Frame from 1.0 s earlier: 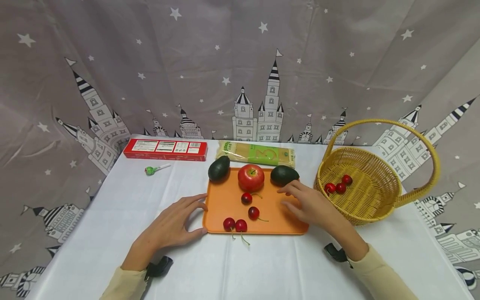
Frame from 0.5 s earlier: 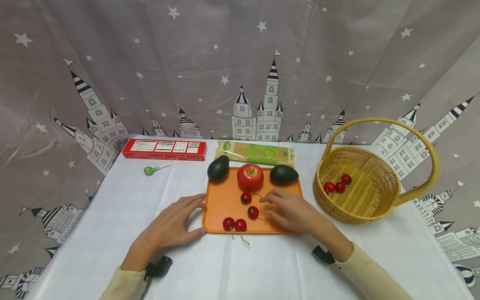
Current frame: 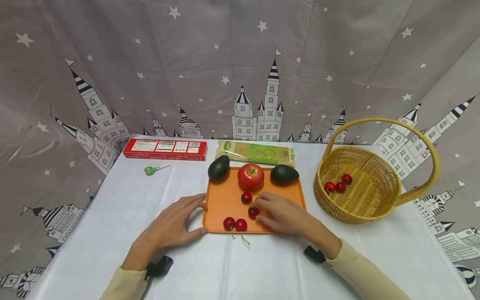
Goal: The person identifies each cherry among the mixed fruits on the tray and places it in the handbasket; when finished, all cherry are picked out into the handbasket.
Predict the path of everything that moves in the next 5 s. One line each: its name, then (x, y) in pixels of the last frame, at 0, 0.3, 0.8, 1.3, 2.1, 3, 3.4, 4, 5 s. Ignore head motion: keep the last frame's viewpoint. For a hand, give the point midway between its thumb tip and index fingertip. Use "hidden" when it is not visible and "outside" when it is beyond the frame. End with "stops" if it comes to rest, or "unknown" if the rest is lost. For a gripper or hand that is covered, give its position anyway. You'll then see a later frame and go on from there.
dark red cherry: (253, 212) (254, 214) (255, 214) (263, 206) (290, 193) (318, 185) (327, 184) (334, 189) (335, 193)
right hand: (245, 214) (245, 216) (244, 217) (252, 211) (278, 198) (308, 188) (316, 188) (324, 190) (324, 194)

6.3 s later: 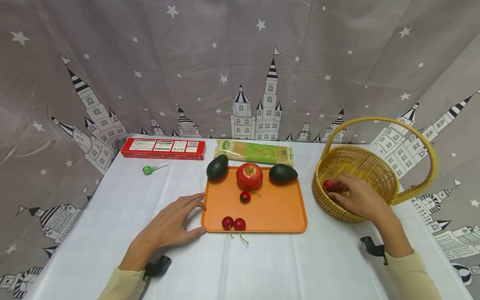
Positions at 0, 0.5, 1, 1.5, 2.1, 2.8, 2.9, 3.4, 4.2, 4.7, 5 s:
dark red cherry: (245, 197) (245, 197) (245, 197) (245, 197) (245, 197) (244, 199) (244, 199) (247, 203) (272, 193) (293, 183) (305, 179)
right hand: (319, 191) (310, 184) (288, 189) (265, 197) (243, 204) (236, 204) (235, 205) (237, 207) (261, 198) (282, 186) (294, 182)

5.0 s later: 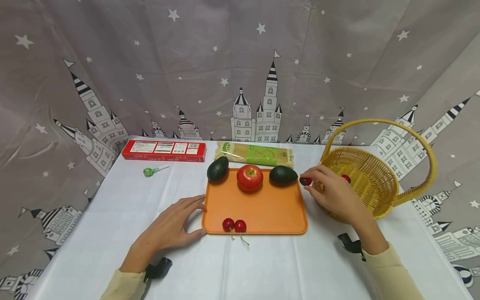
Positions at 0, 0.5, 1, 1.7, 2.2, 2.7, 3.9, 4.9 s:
dark red cherry: (305, 180) (320, 177) (331, 174) (335, 175) (334, 177) stops
right hand: (295, 184) (309, 181) (320, 178) (324, 178) (322, 179) (321, 180) (319, 179) (285, 185)

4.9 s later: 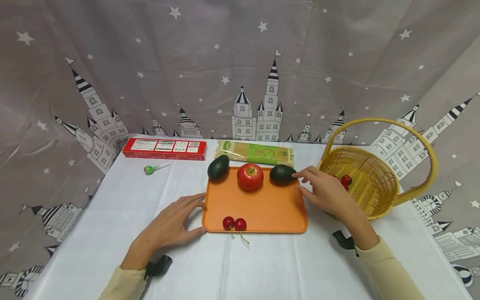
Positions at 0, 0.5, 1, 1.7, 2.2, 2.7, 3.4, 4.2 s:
red cherry: (240, 224) (240, 224) (240, 224) (240, 224) (240, 225) (243, 223) (265, 209) (290, 196)
right hand: (285, 184) (269, 194) (252, 206) (231, 225) (229, 228) (233, 225) (255, 212) (278, 199)

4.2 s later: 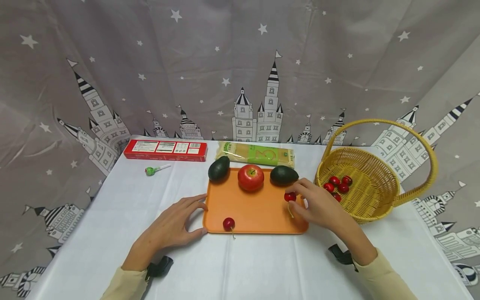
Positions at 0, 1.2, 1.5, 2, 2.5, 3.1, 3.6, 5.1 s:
red cherry: (290, 197) (331, 188) (339, 188) (346, 188) (349, 189) (352, 186) (351, 187) (354, 189)
right hand: (278, 200) (321, 190) (329, 190) (337, 191) (339, 190) (341, 187) (340, 187) (297, 182)

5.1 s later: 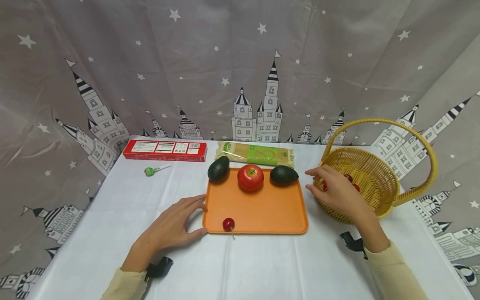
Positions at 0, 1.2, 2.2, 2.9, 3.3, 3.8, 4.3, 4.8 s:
red cherry: (229, 224) (229, 224) (228, 225) (226, 225) (226, 224) (229, 223) (239, 217) (257, 210)
right hand: (297, 182) (251, 204) (218, 226) (216, 228) (215, 227) (217, 226) (228, 220) (246, 213)

